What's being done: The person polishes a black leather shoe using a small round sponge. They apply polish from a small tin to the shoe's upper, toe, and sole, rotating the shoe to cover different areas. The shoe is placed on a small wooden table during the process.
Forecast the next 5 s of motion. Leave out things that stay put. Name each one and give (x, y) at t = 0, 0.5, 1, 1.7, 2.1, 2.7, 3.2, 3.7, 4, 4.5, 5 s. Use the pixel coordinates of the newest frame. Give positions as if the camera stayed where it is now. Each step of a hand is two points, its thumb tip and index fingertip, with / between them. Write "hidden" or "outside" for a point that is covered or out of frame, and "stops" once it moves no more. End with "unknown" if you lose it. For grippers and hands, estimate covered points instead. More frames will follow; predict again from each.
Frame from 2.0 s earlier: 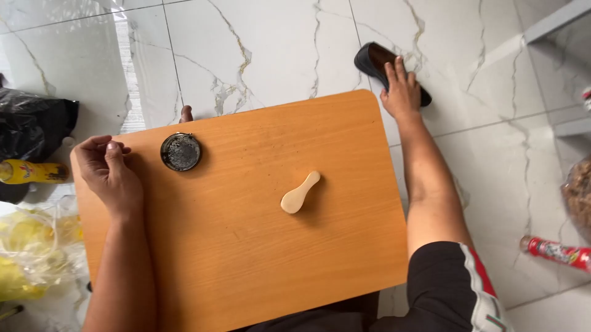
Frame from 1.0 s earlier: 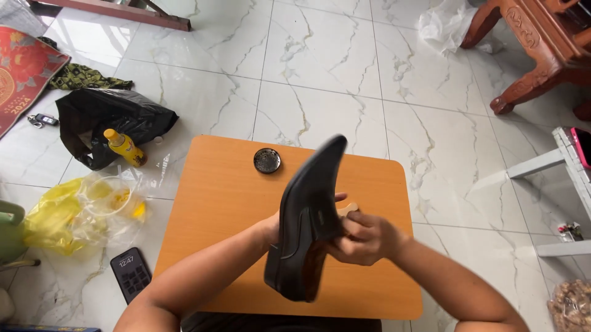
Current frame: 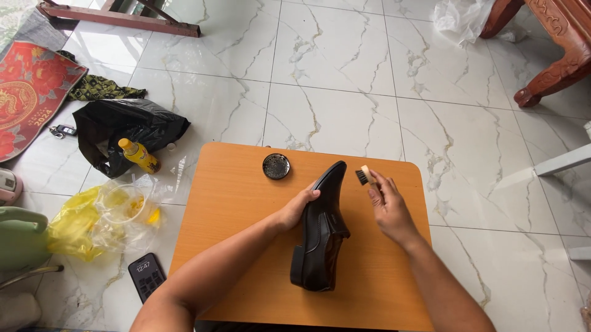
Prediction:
black leather shoe: (321, 229) (316, 229) (312, 229) (316, 234) (320, 234) (320, 236) (333, 204) (348, 209) (348, 209) (321, 199) (286, 199)
small wooden shoe brush: (368, 179) (350, 182) (342, 198) (333, 213) (343, 205) (335, 235) (380, 207) (361, 231) (347, 228) (362, 196) (349, 207)
left hand: (319, 191)/(330, 180) (318, 179)/(318, 202) (314, 178)/(317, 201) (320, 190)/(331, 182) (324, 207)/(336, 182) (322, 200)/(338, 185) (325, 169)/(338, 176) (352, 187)/(366, 185) (353, 180)/(370, 180) (326, 175)/(330, 174) (290, 162)/(295, 170)
right hand: (371, 191)/(369, 171) (353, 195)/(348, 177) (340, 209)/(335, 194) (339, 221)/(332, 221) (350, 217)/(343, 210) (340, 248)/(330, 236) (393, 224)/(381, 211) (360, 240)/(371, 231) (350, 239)/(353, 228) (364, 206)/(371, 194) (353, 224)/(361, 203)

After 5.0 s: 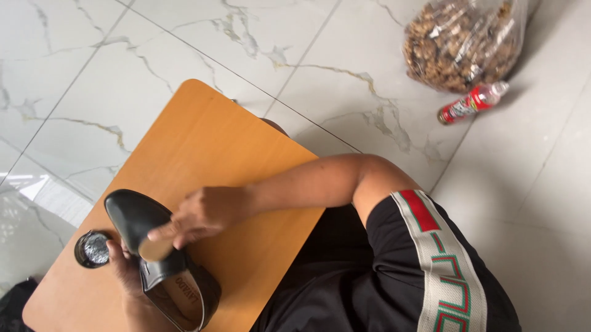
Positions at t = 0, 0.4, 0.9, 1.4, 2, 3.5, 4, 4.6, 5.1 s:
black leather shoe: (159, 260) (187, 267) (195, 272) (192, 282) (205, 275) (178, 290) (205, 270) stops
small wooden shoe brush: (162, 245) (145, 220) (145, 227) (138, 254) (184, 283) (144, 251) (185, 291) (184, 286) (157, 267)
left hand: (109, 245)/(132, 233) (159, 245)/(151, 216) (146, 249)/(142, 227) (127, 249)/(138, 244) (139, 244)/(148, 246) (104, 263)/(128, 255) (135, 243)/(148, 244) (131, 242)/(145, 244) (134, 242)/(150, 242)
right hand: (184, 246)/(156, 237) (158, 228)/(134, 219) (164, 233)/(130, 223) (159, 259)/(117, 256) (188, 281)/(172, 290) (164, 257)/(128, 257) (202, 292)/(188, 296) (201, 292)/(189, 289) (178, 265)/(147, 272)

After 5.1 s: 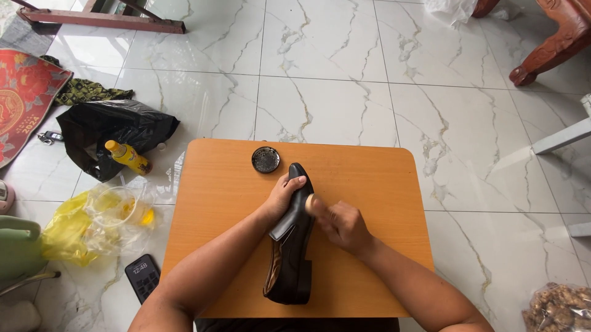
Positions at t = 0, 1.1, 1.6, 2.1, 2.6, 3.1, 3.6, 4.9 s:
small wooden shoe brush: (315, 207) (316, 221) (303, 224) (300, 231) (296, 243) (297, 245) (316, 222) (329, 212)
right hand: (321, 221)/(310, 203) (318, 232)/(312, 219) (306, 237)/(304, 224) (305, 238)/(301, 224) (300, 251)/(295, 238) (301, 251)/(295, 238) (320, 236)/(313, 217) (334, 222)/(328, 203)

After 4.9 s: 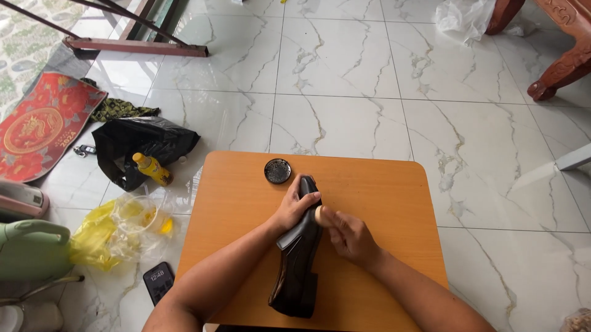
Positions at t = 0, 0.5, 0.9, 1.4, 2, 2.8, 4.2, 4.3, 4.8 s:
black leather shoe: (298, 247) (300, 248) (298, 245) (297, 245) (292, 246) (301, 254) (302, 260) stops
small wooden shoe brush: (326, 218) (312, 247) (308, 253) (312, 241) (314, 242) (309, 241) (318, 237) (315, 260) (322, 236)
left hand: (316, 196)/(315, 183) (317, 192)/(311, 183) (323, 191)/(315, 185) (321, 190)/(314, 184) (312, 188)/(317, 182) (322, 206)/(321, 183) (323, 211)/(326, 197) (322, 211)/(325, 198) (319, 208)/(323, 197)
right hand: (332, 228)/(324, 208) (315, 252)/(306, 239) (315, 255)/(301, 255) (319, 246)/(309, 248) (316, 252)/(305, 240) (311, 252)/(302, 238) (326, 246)/(313, 234) (324, 268)/(309, 256) (330, 237)/(316, 233)

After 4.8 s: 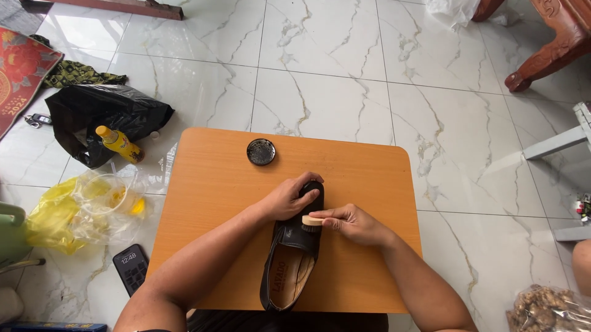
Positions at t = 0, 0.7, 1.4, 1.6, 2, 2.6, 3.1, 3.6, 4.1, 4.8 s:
small wooden shoe brush: (317, 221) (313, 242) (316, 224) (315, 246) (315, 229) (318, 244) (322, 230) (314, 251) (320, 242) (320, 215)
left hand: (316, 193)/(321, 182) (310, 197)/(320, 176) (316, 196)/(320, 183) (322, 200)/(322, 185) (326, 203)/(323, 190) (325, 195)/(322, 190) (324, 195)/(321, 189) (322, 199)/(317, 193) (324, 196)/(322, 190) (318, 187)/(322, 190)
right hand: (326, 224)/(311, 218) (322, 244)/(305, 237) (325, 229)/(310, 218) (323, 251)/(308, 238) (324, 239)/(308, 224) (329, 259)/(309, 248) (335, 239)/(312, 227) (329, 267)/(308, 261) (337, 257)/(322, 260) (335, 232)/(334, 235)

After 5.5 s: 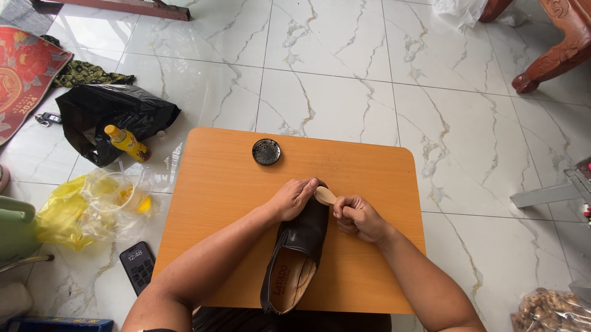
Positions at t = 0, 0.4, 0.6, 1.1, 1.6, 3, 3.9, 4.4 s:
small wooden shoe brush: (330, 198) (330, 207) (336, 197) (324, 237) (327, 226) (322, 221) (339, 200) (335, 201)
left hand: (314, 178)/(319, 193) (315, 179)/(315, 195) (315, 181)/(318, 194) (323, 189)/(324, 192) (329, 204)/(325, 192) stops
right hand: (337, 219)/(338, 220) (341, 225)/(343, 227) (345, 215)/(346, 217) (344, 253)/(346, 256) (346, 242)/(346, 246) (337, 242)/(336, 245) (380, 257)/(394, 230) (332, 194)/(344, 181)

